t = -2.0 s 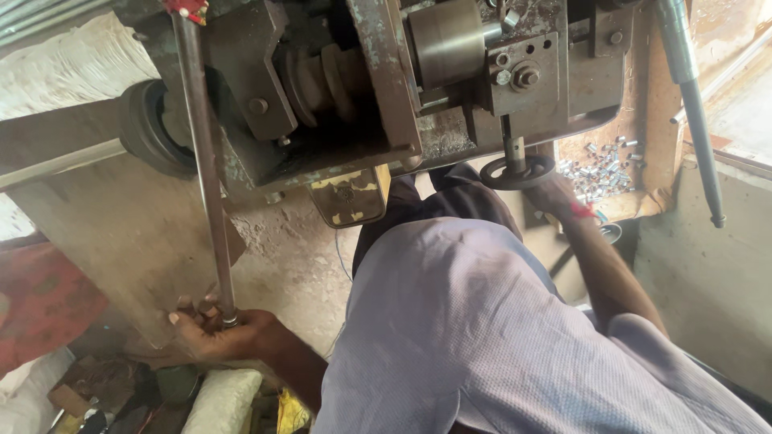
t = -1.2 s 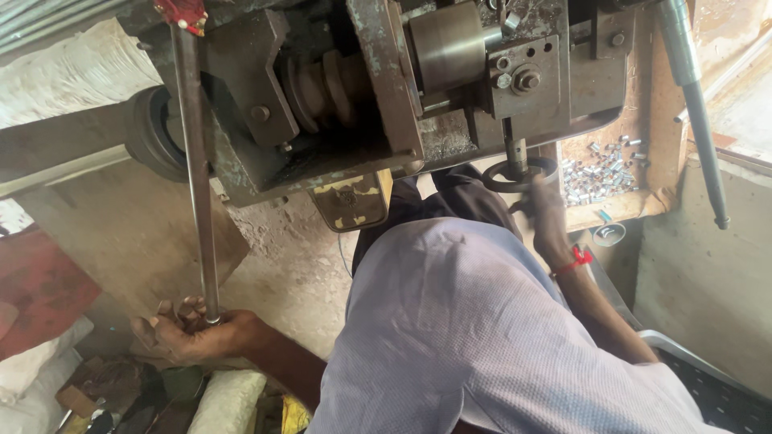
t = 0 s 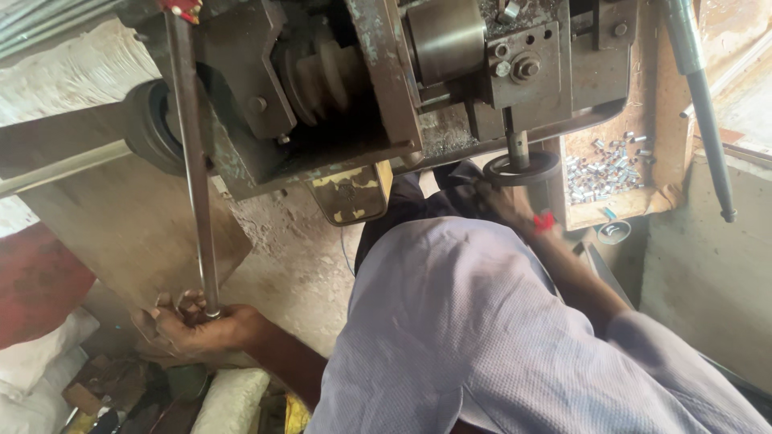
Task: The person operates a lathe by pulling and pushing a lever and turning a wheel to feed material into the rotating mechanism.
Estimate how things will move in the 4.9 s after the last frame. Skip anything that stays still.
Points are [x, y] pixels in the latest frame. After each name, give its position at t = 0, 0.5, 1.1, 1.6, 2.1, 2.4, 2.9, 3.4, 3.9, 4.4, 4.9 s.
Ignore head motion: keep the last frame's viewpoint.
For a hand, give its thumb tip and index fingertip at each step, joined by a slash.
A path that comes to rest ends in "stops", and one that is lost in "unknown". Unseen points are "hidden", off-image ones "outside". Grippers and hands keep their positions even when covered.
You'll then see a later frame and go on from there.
long steel lever: [195, 166] [205, 171] [200, 171] [203, 172] [202, 171] [205, 170] [199, 172] [208, 168] [204, 174] stops
left hand: [157, 318]/[138, 307] [189, 319]/[166, 313] [158, 327]/[142, 313] [160, 324]/[145, 307] [161, 320]/[143, 308] [163, 319]/[145, 308] [161, 320]/[144, 309] [165, 321]/[148, 308] [156, 323]/[143, 310] [157, 323]/[143, 307] [162, 326]/[149, 308]
right hand: [493, 171]/[491, 166] [502, 174]/[504, 175] [518, 182]/[517, 170] [583, 161]/[546, 184] [591, 159]/[549, 181] [557, 172]/[539, 190] [528, 201]/[513, 206] [497, 187]/[498, 183] [522, 186]/[513, 191] [590, 160]/[545, 169] [568, 170]/[537, 181]

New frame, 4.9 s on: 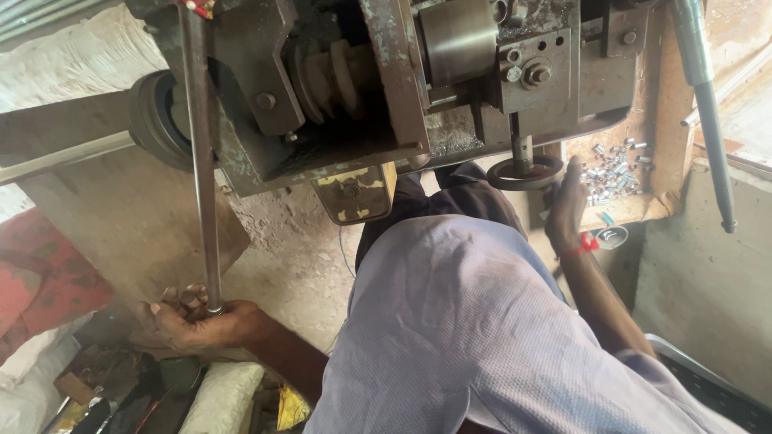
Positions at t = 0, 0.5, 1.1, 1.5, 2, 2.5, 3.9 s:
right hand: [566, 164]/[534, 175] [526, 191]/[517, 189] [506, 193]/[508, 179] [526, 178]/[521, 172] [592, 156]/[544, 160] [554, 164]/[532, 174] [505, 186]/[501, 185]

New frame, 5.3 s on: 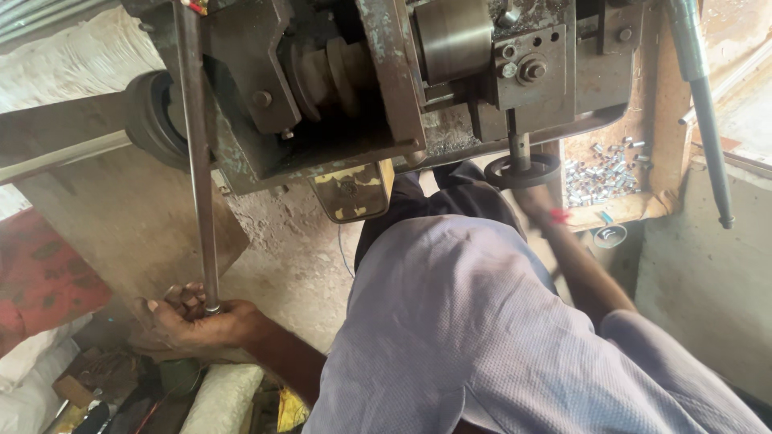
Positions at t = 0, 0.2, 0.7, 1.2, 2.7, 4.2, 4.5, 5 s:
left hand: [166, 312]/[147, 302] [166, 310]/[139, 308] [151, 315]/[149, 299] [154, 316]/[134, 303] [174, 310]/[150, 308] [152, 313]/[135, 300] stops
right hand: [507, 172]/[505, 165] [530, 194]/[517, 194] [489, 189]/[491, 179] [512, 184]/[506, 187] [532, 197]/[519, 200] [579, 157]/[536, 170] [581, 151]/[536, 167] [513, 172]/[509, 169]

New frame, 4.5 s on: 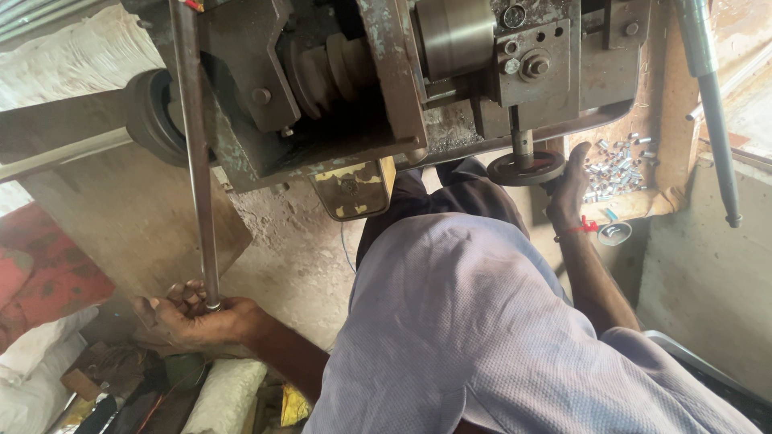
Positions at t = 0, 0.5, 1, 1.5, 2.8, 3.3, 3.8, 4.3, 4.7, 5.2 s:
left hand: [157, 308]/[138, 292] [151, 308]/[138, 293] [201, 295]/[166, 306] [148, 311]/[130, 296] [155, 309]/[138, 292] [174, 307]/[153, 304] [157, 312]/[136, 299] [153, 313]/[136, 299] [155, 313]/[138, 297] [162, 309]/[142, 297]
right hand: [590, 147]/[543, 162] [520, 168]/[516, 164] [513, 168]/[514, 163] [516, 175]/[510, 167] [499, 175]/[498, 171] [499, 176]/[496, 177] [525, 187]/[524, 173] [565, 162]/[539, 166] [590, 152]/[543, 160] [501, 180]/[503, 175]

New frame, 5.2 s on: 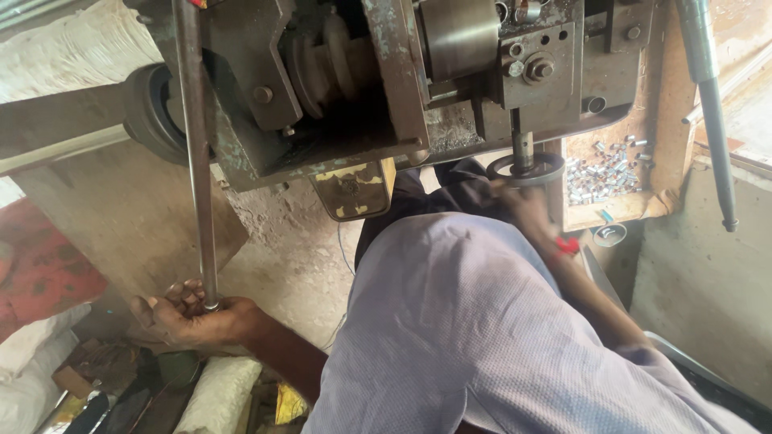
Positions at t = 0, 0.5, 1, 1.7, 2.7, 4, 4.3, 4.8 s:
right hand: [500, 180]/[501, 175] [498, 184]/[489, 187] [510, 189]/[513, 168] [590, 153]/[540, 158] [532, 174]/[520, 177] [565, 160]/[535, 163] [586, 152]/[541, 158] [528, 176]/[524, 176]

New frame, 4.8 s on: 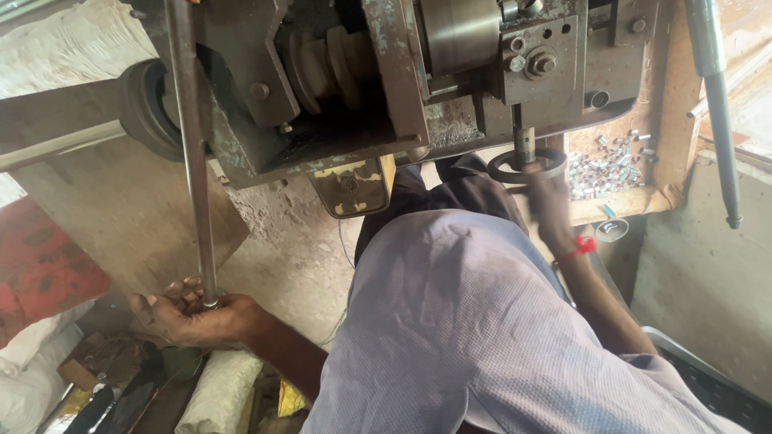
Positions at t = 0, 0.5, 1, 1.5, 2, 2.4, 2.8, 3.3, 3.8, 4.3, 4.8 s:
left hand: [154, 310]/[141, 288] [151, 302]/[149, 287] [144, 310]/[147, 290] [148, 311]/[133, 294] [147, 311]/[147, 292] [148, 309]/[139, 290] [149, 307]/[135, 291] [164, 310]/[155, 296] [148, 309]/[129, 298] stops
right hand: [531, 172]/[526, 172] [518, 192]/[504, 192] [487, 179]/[492, 168] [527, 173]/[517, 178] [590, 147]/[542, 156] [564, 151]/[532, 163] [540, 176]/[529, 180] [510, 171]/[512, 159] [495, 181]/[496, 173] [588, 151]/[541, 159] [591, 143]/[541, 154]

